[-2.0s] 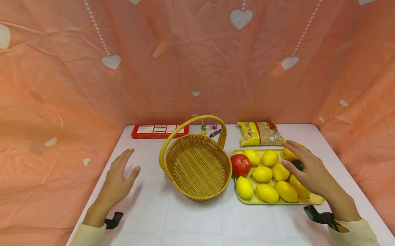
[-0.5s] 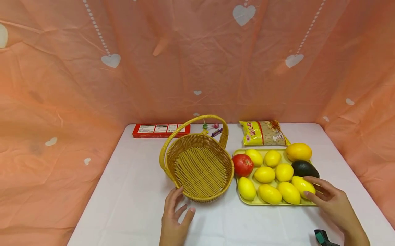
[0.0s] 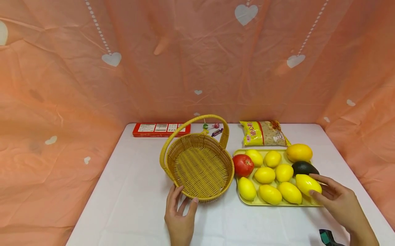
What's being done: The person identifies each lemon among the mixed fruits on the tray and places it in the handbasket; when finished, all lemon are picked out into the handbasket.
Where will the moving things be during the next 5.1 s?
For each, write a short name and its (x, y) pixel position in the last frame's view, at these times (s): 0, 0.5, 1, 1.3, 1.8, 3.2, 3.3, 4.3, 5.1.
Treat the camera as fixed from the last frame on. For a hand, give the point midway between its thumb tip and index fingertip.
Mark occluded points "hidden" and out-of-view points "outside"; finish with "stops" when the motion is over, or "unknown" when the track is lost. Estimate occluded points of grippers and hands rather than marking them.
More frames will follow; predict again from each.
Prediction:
yellow lemon: (308, 185) (271, 166) (219, 178) (205, 184) (194, 185) stops
yellow lemon: (290, 193) (290, 193) (290, 193) (290, 193) (290, 193) (290, 193) (290, 193) (269, 178) (215, 184)
right hand: (306, 183) (269, 166) (216, 177) (200, 183) (202, 180) (296, 187) (294, 188) (267, 175) (210, 183)

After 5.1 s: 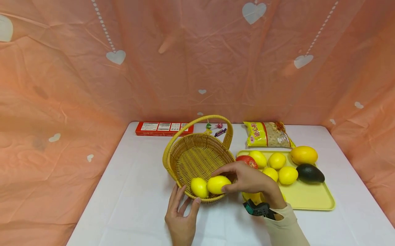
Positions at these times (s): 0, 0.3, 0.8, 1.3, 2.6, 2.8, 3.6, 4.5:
yellow lemon: (218, 185) (205, 189) (199, 172) stops
yellow lemon: (276, 197) (276, 197) (276, 197) (276, 197) (276, 198) (276, 191) (227, 180) (204, 190)
right hand: (213, 184) (199, 189) (209, 178) (253, 176) (274, 194) (274, 188) (223, 178) (198, 183)

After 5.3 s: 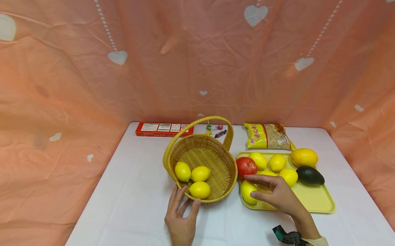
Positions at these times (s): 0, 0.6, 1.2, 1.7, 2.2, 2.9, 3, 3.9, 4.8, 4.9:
yellow lemon: (249, 193) (260, 197) (261, 195) (239, 182) (216, 188) (207, 191) stops
yellow lemon: (288, 177) (288, 177) (288, 177) (288, 177) (288, 177) (288, 177) (288, 177) (288, 178) (291, 198) (289, 199)
right hand: (245, 185) (251, 195) (261, 193) (241, 179) (213, 187) (200, 187) (206, 183) (286, 174) (291, 196) (291, 197)

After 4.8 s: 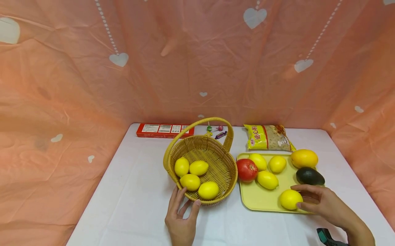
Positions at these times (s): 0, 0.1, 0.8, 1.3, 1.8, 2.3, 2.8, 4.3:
yellow lemon: (291, 200) (288, 200) (277, 188) (239, 178) (219, 186) (207, 191) (208, 193) (205, 188)
right hand: (291, 197) (292, 199) (279, 185) (237, 174) (214, 185) (201, 189) (203, 191) (271, 162)

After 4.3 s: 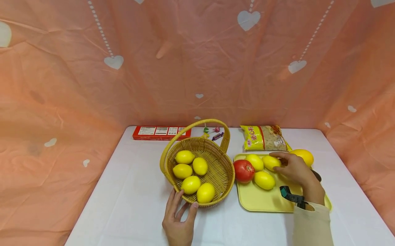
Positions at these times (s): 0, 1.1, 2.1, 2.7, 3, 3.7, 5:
yellow lemon: (272, 163) (247, 167) (209, 192) (214, 190) (206, 193) (203, 194) (203, 194)
right hand: (268, 162) (247, 164) (204, 191) (208, 189) (201, 193) (210, 179) (265, 178)

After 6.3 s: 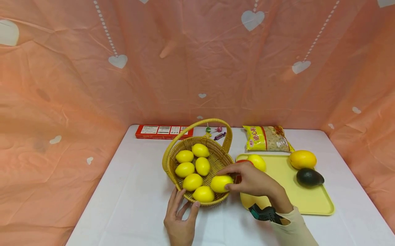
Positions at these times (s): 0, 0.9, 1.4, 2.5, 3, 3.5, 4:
yellow lemon: (222, 184) (217, 189) (205, 193) stops
right hand: (218, 182) (214, 188) (202, 192) (253, 158) (260, 158) (260, 158) (254, 156)

